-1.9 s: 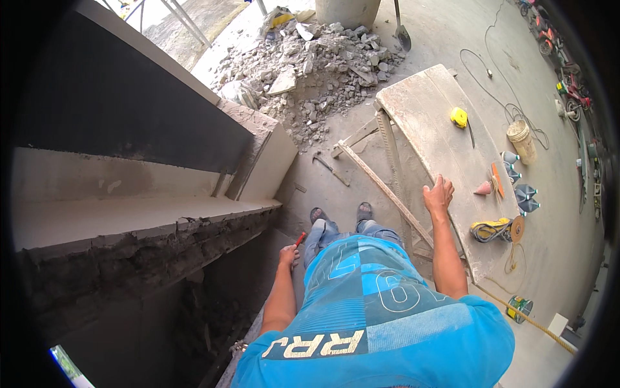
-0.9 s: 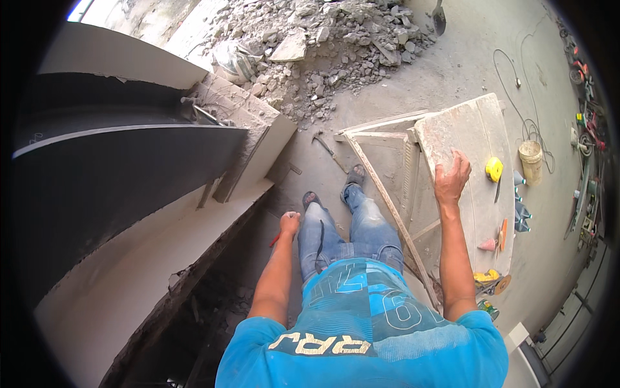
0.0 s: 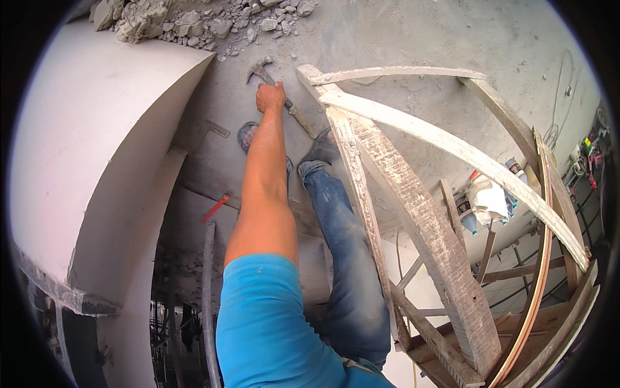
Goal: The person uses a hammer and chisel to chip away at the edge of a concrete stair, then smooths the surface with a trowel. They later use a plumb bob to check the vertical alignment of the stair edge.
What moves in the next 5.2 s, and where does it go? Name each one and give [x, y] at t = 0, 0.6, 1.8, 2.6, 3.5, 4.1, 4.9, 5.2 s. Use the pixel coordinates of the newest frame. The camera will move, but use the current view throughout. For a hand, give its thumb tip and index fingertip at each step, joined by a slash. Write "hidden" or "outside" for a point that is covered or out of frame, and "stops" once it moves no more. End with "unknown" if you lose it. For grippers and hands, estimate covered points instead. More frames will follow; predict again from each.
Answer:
claw hammer: [286, 100] [286, 181] [48, 280] hidden hidden hidden hidden hidden
wooden work bench: [504, 291] [504, 291] [504, 291] [504, 291] [467, 294] [471, 302] stops
left hand: [280, 85]/[268, 90] [294, 165]/[279, 158] unknown
right hand: outside/[520, 369] [479, 376]/[512, 359] [473, 366]/[508, 355] [473, 379]/[502, 365] [495, 368]/[443, 361] [493, 350]/[443, 345] [532, 322]/[535, 281] [523, 318]/[535, 286]

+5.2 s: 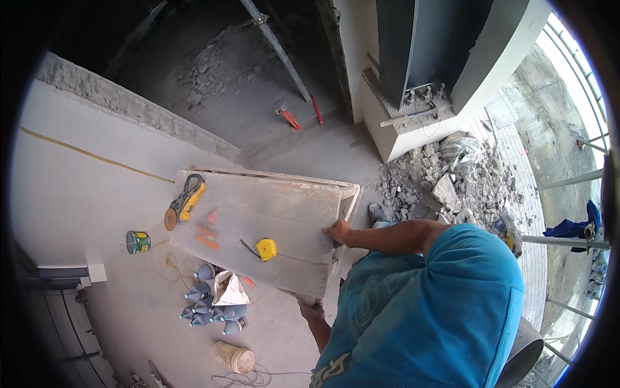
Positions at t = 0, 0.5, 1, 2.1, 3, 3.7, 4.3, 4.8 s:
wooden work bench: [260, 228] [269, 201] [262, 192] [283, 174] [288, 175] [282, 176] stops
left hand: [297, 299]/[301, 292] [315, 270]/[338, 262] [303, 261]/[324, 253] [345, 215]/[356, 214] [329, 231]/[336, 235] [246, 229]/[251, 227] [257, 229]/[256, 225] [259, 229]/[257, 232]
right hand: [322, 228]/[330, 234] [325, 176]/[335, 178] [302, 165]/[312, 164] [321, 132]/[326, 131] [329, 134]/[342, 134] [348, 158]/[359, 168] [351, 156]/[360, 166] [349, 155]/[358, 163]

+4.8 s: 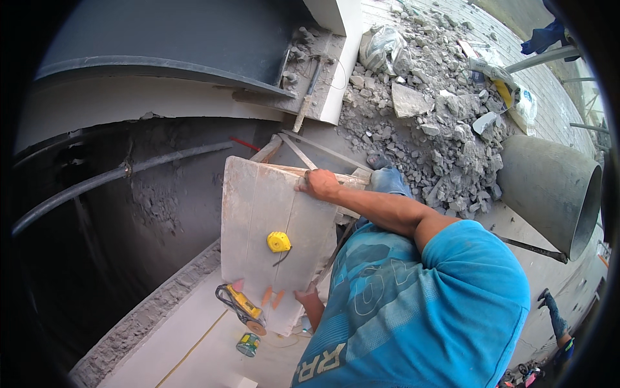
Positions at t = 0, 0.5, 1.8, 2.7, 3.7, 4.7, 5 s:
left hand: [302, 282]/[302, 282] [306, 279]/[303, 279] [321, 303]/[328, 295] [299, 295]/[303, 287] [376, 267]/[375, 263] [379, 295]/[378, 290] [376, 308]/[375, 303]
right hand: [297, 190]/[311, 183] [298, 187]/[312, 181] [319, 190]/[325, 179] [324, 191]/[331, 176] [386, 163]/[390, 158] [384, 203]/[385, 198] [347, 253]/[347, 244]

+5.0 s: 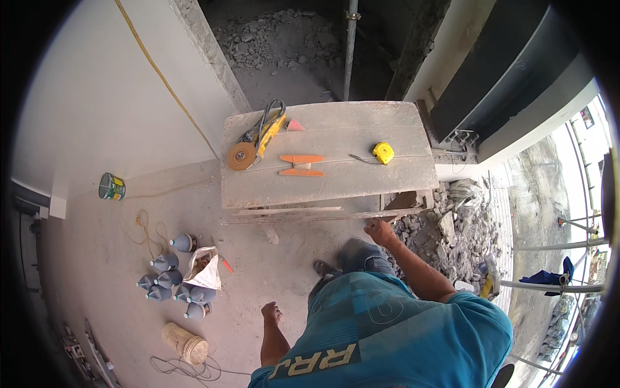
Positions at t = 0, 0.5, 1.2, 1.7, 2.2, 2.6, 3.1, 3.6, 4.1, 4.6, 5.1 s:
orange string winder: [301, 166] [294, 166] [341, 165] [366, 161] [369, 168] stops
pink cone plumb bob: [294, 125] [294, 125] [320, 132] [306, 132] stops
left hand: [274, 304]/[276, 299] [279, 277]/[279, 270] [291, 242]/[292, 240] [277, 263]/[281, 262] [289, 263]/[292, 264] [307, 263]/[308, 263] [352, 273]/[352, 262] [389, 262]/[384, 254] [452, 213]/[447, 211] [503, 31]/[487, 18] [498, 43]/[487, 37]
right hand: [366, 228]/[369, 224] [299, 179]/[301, 162] [334, 179]/[339, 169] [353, 176]/[363, 160] [362, 306]/[362, 308] [357, 316]/[346, 313] [361, 308]/[358, 307] [403, 312]/[401, 314] [470, 295]/[468, 297] [520, 229]/[519, 229] [568, 109]/[580, 106]

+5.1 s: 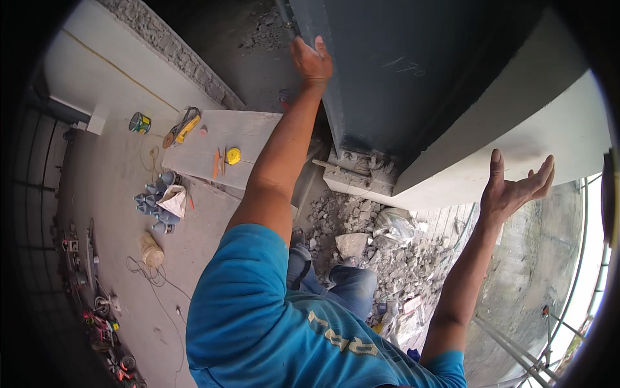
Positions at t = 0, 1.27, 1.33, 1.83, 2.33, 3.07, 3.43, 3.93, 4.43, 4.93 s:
orange string winder: [219, 164] [219, 164] [219, 164] [221, 164] [217, 156] [215, 154] [207, 144] [201, 112] [189, 72] [138, 44]
left hand: [321, 37]/[302, 37] [241, 217]/[240, 222] [230, 214]/[230, 218] [230, 179]/[225, 177] [230, 174]/[225, 159] [226, 167]/[226, 157] [218, 153]/[218, 156] [213, 124]/[208, 121] [201, 86]/[204, 90] [148, 57]/[149, 57]
right hand: [492, 148]/[549, 156] [497, 111]/[545, 139] [498, 110]/[545, 138] outside unknown

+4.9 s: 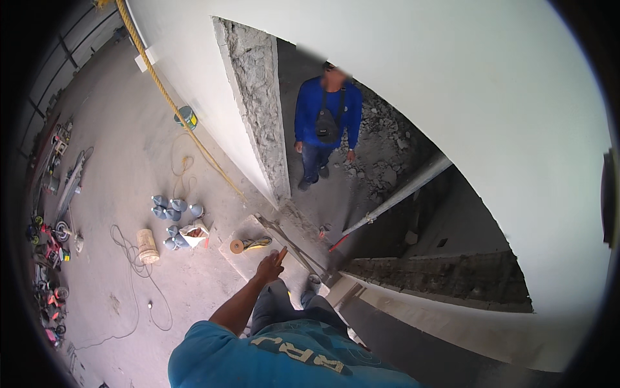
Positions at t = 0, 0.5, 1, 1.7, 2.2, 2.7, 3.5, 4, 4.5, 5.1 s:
orange string winder: [280, 257] [276, 241] [288, 242] [280, 251] [271, 260] [274, 258] [273, 252] [290, 248] [295, 261] [297, 263]
green marker with black cap: hidden hidden hidden hidden hidden hidden [329, 327] [338, 283] [341, 256] [340, 247]
left hand: [283, 269]/[278, 256] [273, 253]/[275, 245] [282, 250]/[286, 242] [275, 261]/[281, 254] [266, 269]/[271, 258] [270, 267]/[276, 261] [270, 260]/[271, 252] [289, 246]/[301, 250] [287, 264]/[313, 262] [282, 268]/[312, 267]
right hand: [352, 324]/[352, 325] [318, 310]/[319, 312] [307, 321]/[308, 322] [302, 326]/[308, 323] [303, 332]/[302, 332] [305, 332]/[306, 330] [346, 338]/[342, 333] [368, 287]/[361, 282] [369, 248]/[362, 248] [368, 236]/[354, 233]

